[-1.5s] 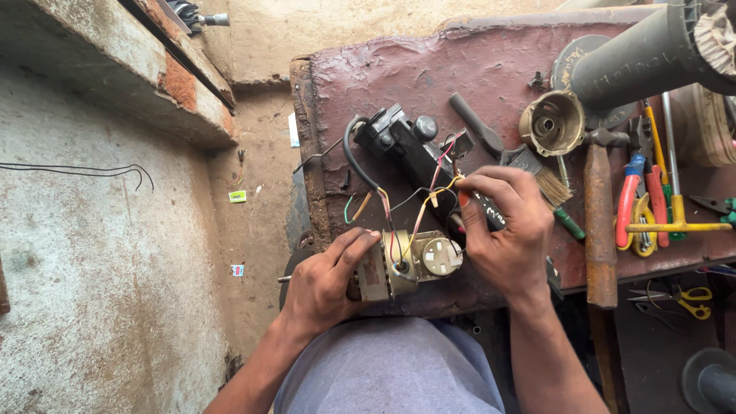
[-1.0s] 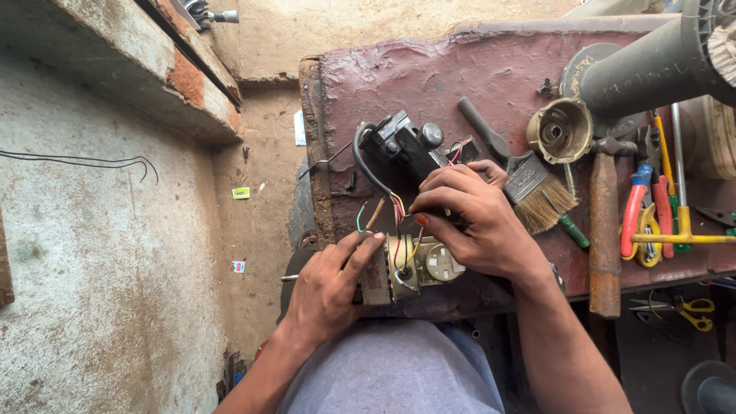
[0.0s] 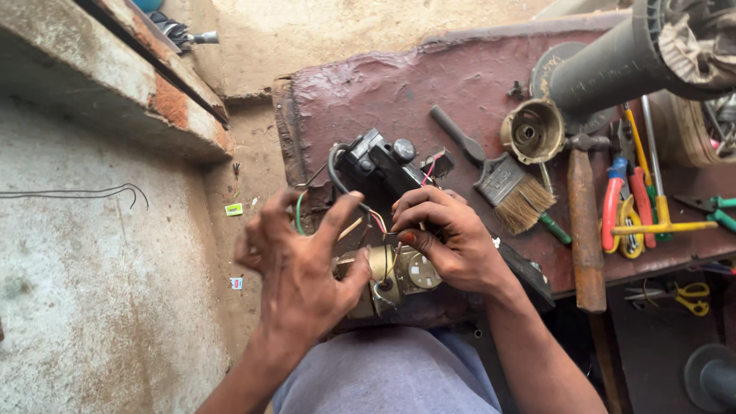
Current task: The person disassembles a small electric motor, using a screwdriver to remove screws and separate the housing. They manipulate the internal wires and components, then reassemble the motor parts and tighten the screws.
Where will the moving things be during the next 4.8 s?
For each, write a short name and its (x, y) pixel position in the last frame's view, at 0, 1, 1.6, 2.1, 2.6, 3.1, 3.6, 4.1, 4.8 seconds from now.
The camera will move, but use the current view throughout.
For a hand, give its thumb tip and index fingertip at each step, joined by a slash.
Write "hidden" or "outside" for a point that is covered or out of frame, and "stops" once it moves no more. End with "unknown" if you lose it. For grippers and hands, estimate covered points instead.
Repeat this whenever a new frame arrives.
brass-colored electric motor: (385, 279) (385, 279) (385, 279) (385, 279) (385, 279) (419, 279) (413, 278) (415, 280) (418, 280)
left hand: (362, 259)/(356, 203) (377, 239)/(378, 220) (379, 233)/(375, 226) (367, 219)/(364, 210) (361, 240)/(371, 215) (406, 270)/(401, 259) (402, 269)/(400, 259) (401, 269)/(397, 260) (404, 259)/(398, 250)
right hand: (400, 240)/(400, 229) (358, 269)/(383, 214) (385, 242)/(390, 239) (400, 253)/(405, 243) (423, 284)/(432, 260) (427, 254)/(411, 229) (426, 245)/(418, 236) (440, 227)/(425, 214) (433, 233)/(424, 211)

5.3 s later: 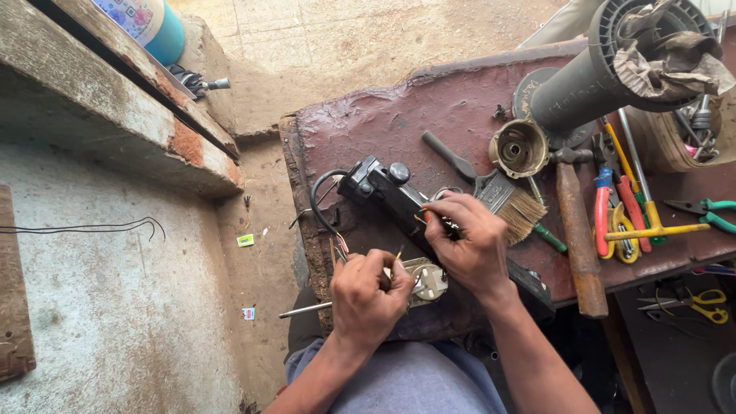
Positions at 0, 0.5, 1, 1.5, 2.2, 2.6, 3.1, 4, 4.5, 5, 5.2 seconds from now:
brass-colored electric motor: (414, 283) (372, 301) stops
left hand: (402, 264)/(394, 267) (293, 246)/(326, 226) (331, 238)/(356, 233) (354, 233)/(361, 201) (359, 281)/(344, 245) (355, 251)/(349, 238) (360, 253)/(363, 238) (370, 246)/(367, 236) (379, 247)/(370, 244) (373, 241)/(361, 235) (364, 217)/(352, 216)
right hand: (429, 214)/(428, 202) (434, 307)/(430, 273) (390, 321)/(421, 247) (367, 262)/(373, 258) (375, 255)/(375, 253) (377, 256)/(379, 253) (374, 262)/(380, 263) (382, 255)/(385, 259) (391, 247)/(400, 259) (388, 251)/(390, 249) (394, 251)/(400, 258)

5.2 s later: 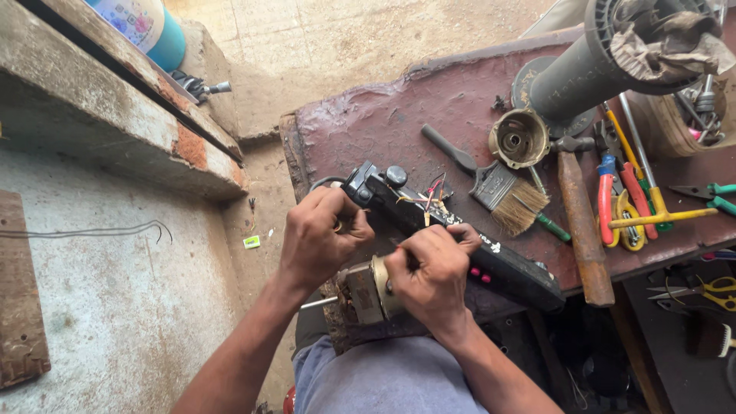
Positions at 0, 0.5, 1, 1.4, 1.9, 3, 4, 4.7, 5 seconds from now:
brass-colored electric motor: (370, 291) (370, 291) (370, 291) (370, 291) (370, 291) (401, 279) (396, 277) (390, 301) (388, 305)
black fan stand with pink buttons and wires: (449, 230) (439, 229) (469, 204) stops
green-handled screwdriver: (552, 227) (552, 227) (552, 227) (552, 227) (552, 227) (552, 227) (581, 234) (475, 260) (454, 274)
left hand: (363, 213)/(351, 212) (334, 211)/(303, 175) (389, 167)/(357, 122) (343, 215)/(338, 200) (442, 231)/(443, 238) (401, 316)/(373, 239) (397, 307)/(371, 244) (385, 336)/(368, 264) (378, 339)/(362, 269)
right hand: (394, 246)/(400, 252) (463, 271)/(478, 209) (484, 250)/(522, 204) (477, 215)/(490, 202) (481, 214)/(482, 204) (418, 294)/(422, 239) (584, 243)/(583, 220) (472, 265)/(472, 253) (448, 277)/(441, 272)

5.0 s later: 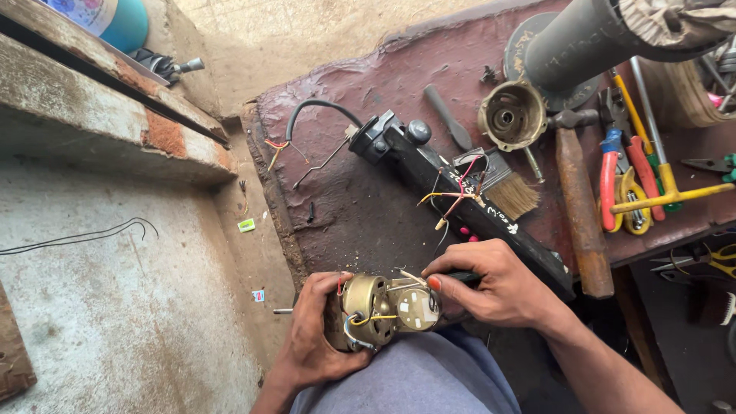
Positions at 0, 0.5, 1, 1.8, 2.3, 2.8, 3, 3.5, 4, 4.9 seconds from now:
green-handled screwdriver: (443, 278) (448, 275) (446, 275) (431, 279) (433, 278) (423, 276) (421, 277) (419, 278) (418, 278) (433, 275)
right hand: (436, 282)/(429, 276) (439, 275)/(434, 275) (439, 278)/(432, 272) (441, 290)/(429, 271) (449, 300)/(428, 286) (431, 281)/(428, 264) stops

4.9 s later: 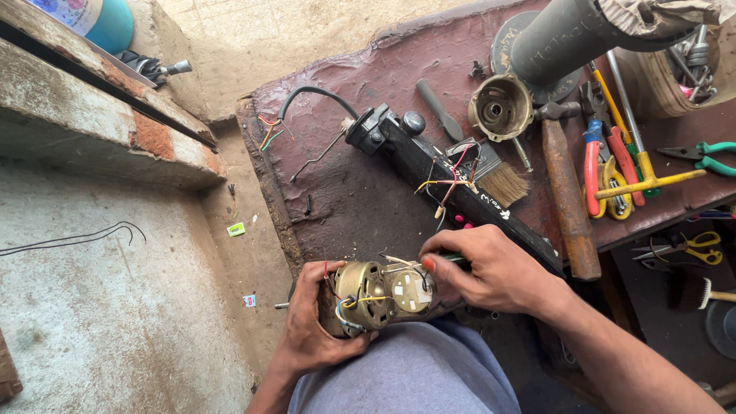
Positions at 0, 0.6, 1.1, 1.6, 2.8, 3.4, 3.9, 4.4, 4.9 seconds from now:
green-handled screwdriver: (431, 261) (413, 265) (373, 225) (373, 253) (382, 255) (382, 253) (377, 250) (380, 256) (376, 245)
right hand: (428, 266)/(423, 256) (429, 276)/(420, 262) (387, 253)/(387, 242) (395, 272)/(393, 263) (400, 273)/(397, 267) stops

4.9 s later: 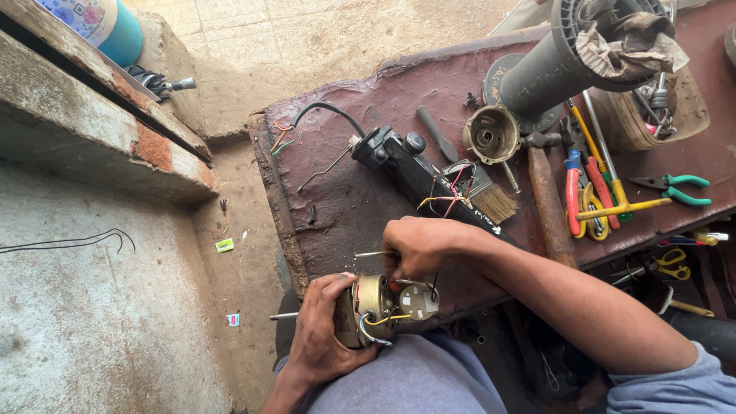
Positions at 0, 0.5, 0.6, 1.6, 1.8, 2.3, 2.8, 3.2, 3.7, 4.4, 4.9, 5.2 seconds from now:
green-handled screwdriver: (377, 253) (377, 258) (381, 265) (376, 251) (377, 259) (377, 237) (450, 225) (443, 329) (441, 324) (437, 317) stops
right hand: (402, 283)/(396, 277) (400, 285)/(397, 278) (400, 279)/(398, 276) (401, 286)/(398, 276) (398, 279)/(393, 277) (399, 257)/(398, 246) (469, 248)/(447, 214) (451, 339)/(443, 318) (448, 333)/(442, 314) (434, 327)/(444, 316) (434, 336)/(440, 314) (435, 332)/(439, 312)

